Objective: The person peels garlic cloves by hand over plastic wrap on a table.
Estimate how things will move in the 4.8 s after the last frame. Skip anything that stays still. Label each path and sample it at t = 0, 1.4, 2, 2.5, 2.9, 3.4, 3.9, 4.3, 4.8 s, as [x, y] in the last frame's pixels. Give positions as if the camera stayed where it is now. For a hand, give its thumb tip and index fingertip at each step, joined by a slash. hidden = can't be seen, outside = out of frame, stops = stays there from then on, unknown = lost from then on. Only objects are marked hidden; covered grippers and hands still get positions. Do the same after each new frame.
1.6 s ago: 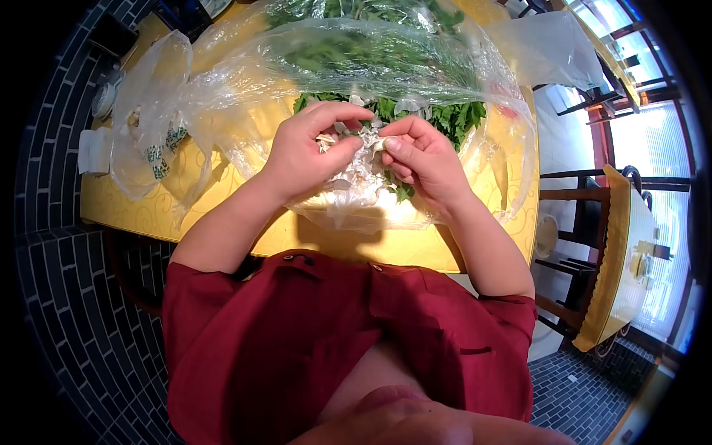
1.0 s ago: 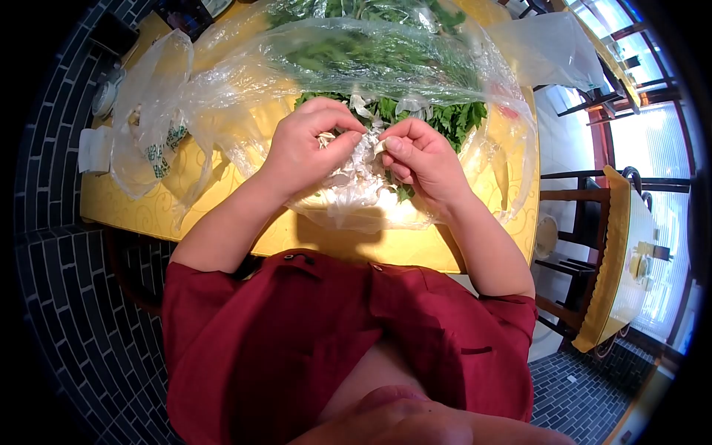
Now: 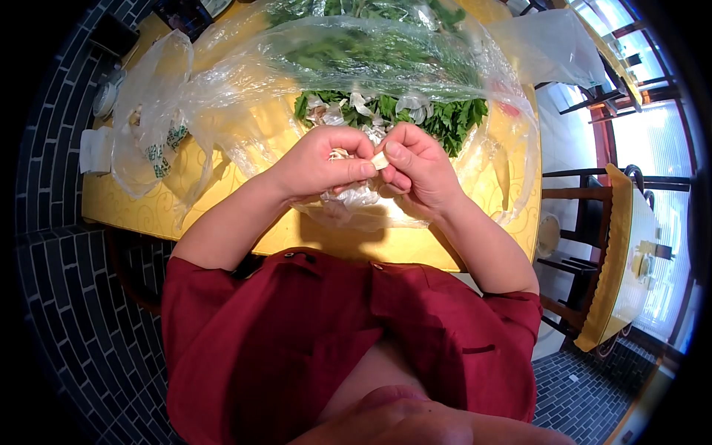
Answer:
small white garlic clove: [379, 161] [372, 147] [370, 144] [375, 167] [376, 173] [377, 147] stops
partial garlic bulb: [339, 155] [335, 145] [333, 142] [339, 159] [338, 162] [337, 147] [339, 158] [345, 168] [335, 162]
left hand: [374, 170]/[369, 171] [358, 152]/[359, 151] [352, 150]/[353, 151] [369, 176]/[363, 174] [367, 185]/[357, 182] [365, 152]/[367, 140] [358, 144]/[366, 137] [351, 152]/[358, 145] [352, 148]/[361, 140]
right hand: [391, 145]/[390, 150] [376, 154]/[381, 147] [377, 147]/[377, 144] [385, 160]/[384, 157] [391, 167]/[387, 163] [390, 141]/[392, 142] [387, 143]/[385, 140] [385, 143]/[381, 140] [383, 150]/[376, 139]

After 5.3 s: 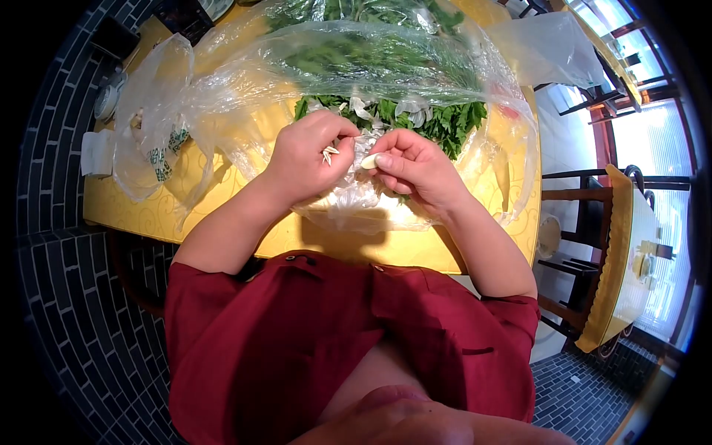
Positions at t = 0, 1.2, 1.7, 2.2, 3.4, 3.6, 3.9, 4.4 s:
partial garlic bulb: [328, 154] [368, 138] [368, 147] [374, 153] [368, 171] [373, 166] [375, 158] [380, 161]
left hand: [348, 140]/[351, 134] [360, 151]/[375, 121] [361, 145]/[368, 133] [371, 159]/[367, 143] [371, 143]/[368, 158] [363, 139]/[360, 156] [353, 125]/[352, 138] [355, 158]/[383, 131]
right hand: [381, 159]/[375, 151] [382, 149]/[382, 149] [376, 154]/[375, 163] [370, 167]/[368, 169] [368, 161]/[368, 179] [371, 160]/[364, 174] [388, 157]/[359, 166] [393, 153]/[375, 178]

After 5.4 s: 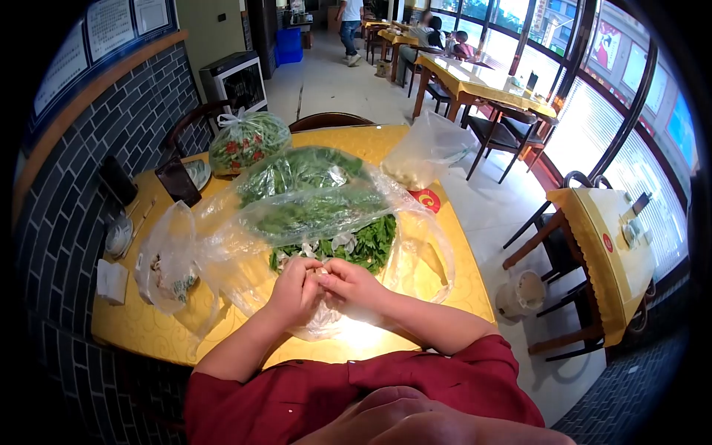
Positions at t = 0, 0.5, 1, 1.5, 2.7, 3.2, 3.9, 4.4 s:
left hand: [314, 277]/[316, 265] [317, 279]/[316, 276] [319, 281]/[322, 268] [303, 272]/[303, 264] [283, 276]/[294, 267] [301, 279]/[305, 288] [310, 273]/[315, 269] [317, 289]/[317, 281]
right hand: [320, 277]/[323, 282] [327, 284]/[321, 269] [329, 289]/[320, 275] [324, 285]/[330, 259] [418, 138]/[417, 137] [339, 271]/[331, 252] [323, 281]/[329, 274] [319, 300]/[311, 273]

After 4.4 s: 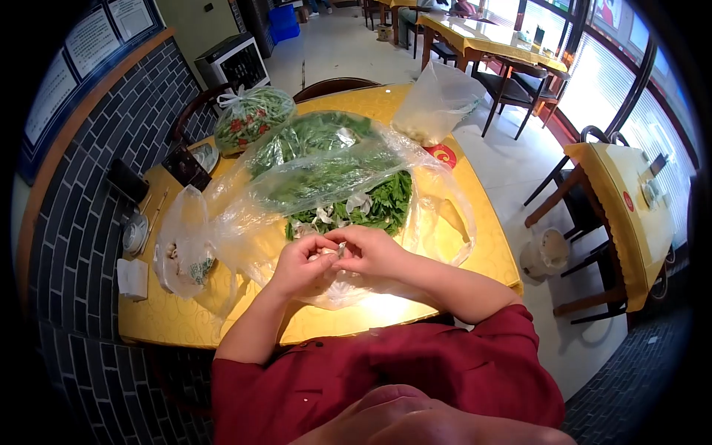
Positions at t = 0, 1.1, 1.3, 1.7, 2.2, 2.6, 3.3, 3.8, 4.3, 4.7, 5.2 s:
pile of papery garlic skins: [341, 268] [341, 268] [341, 268] [318, 247] [298, 246] [269, 237] [275, 233] [281, 229] stops
left hand: [334, 255]/[333, 246] [311, 268]/[315, 263] [325, 275]/[329, 267] [322, 270]/[320, 261] [310, 301]/[311, 292] [312, 311]/[311, 302] [310, 239]/[314, 237] [325, 245]/[329, 240] [329, 245]/[326, 242] [330, 249]/[332, 247] [332, 250]/[333, 251]
right hand: [337, 265]/[327, 238] [345, 266]/[343, 262] [347, 271]/[345, 267] [348, 266]/[345, 261] [343, 271]/[339, 262] [299, 229]/[291, 222] [334, 243]/[323, 228] [339, 252]/[337, 238] [337, 253]/[332, 236] [341, 251]/[333, 239] [344, 254]/[336, 241]

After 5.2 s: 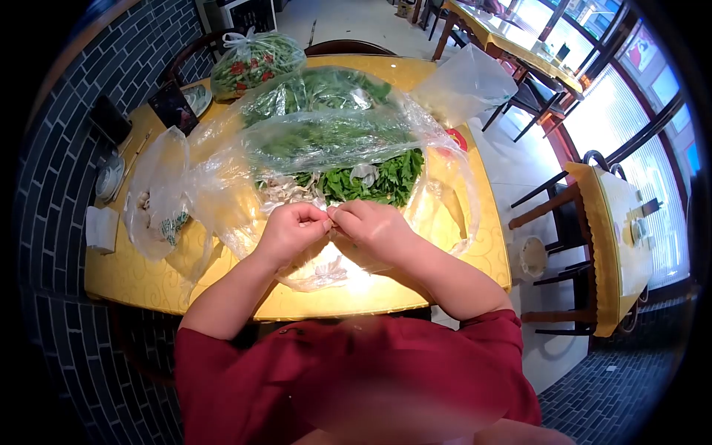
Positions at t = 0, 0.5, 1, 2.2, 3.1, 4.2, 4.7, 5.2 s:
plump tan garlic clove: [332, 226] [331, 222] [352, 183] [330, 222] [339, 205] [333, 216] stops
left hand: [328, 222]/[328, 222] [324, 222]/[325, 222] [308, 209]/[308, 209] [319, 219]/[322, 214] [305, 208]/[305, 208] [320, 216]/[323, 205] [320, 218]/[321, 211] [320, 218]/[321, 213]
right hand: [342, 228]/[336, 213] [337, 231]/[338, 220] [355, 187]/[345, 179] [334, 223]/[337, 216] [344, 208]/[346, 195] [334, 222]/[326, 211] stops

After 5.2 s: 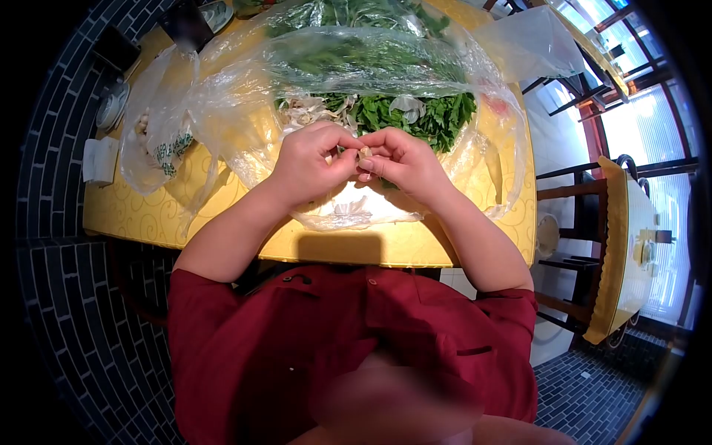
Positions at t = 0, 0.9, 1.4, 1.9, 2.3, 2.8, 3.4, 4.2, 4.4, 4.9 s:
plump tan garlic clove: [365, 155] [367, 151] [388, 129] [374, 138] [369, 145] [367, 149] [370, 147] [369, 145] [381, 134] [369, 142]
left hand: [350, 150]/[353, 145] [351, 148]/[350, 142] [329, 129]/[331, 123] [343, 134]/[350, 128] [356, 149]/[354, 137] [355, 151]/[356, 142] [356, 149]/[357, 141] [345, 145]/[343, 142] [333, 137]/[331, 132] [351, 143]/[353, 132]
right hand: [364, 160]/[358, 147] [367, 163]/[368, 145] [389, 136]/[388, 116] [378, 145]/[370, 127] [372, 153]/[368, 138] [371, 157]/[369, 140] [368, 154]/[372, 141] [368, 152]/[371, 139] [382, 138]/[381, 125] [374, 148]/[366, 137]

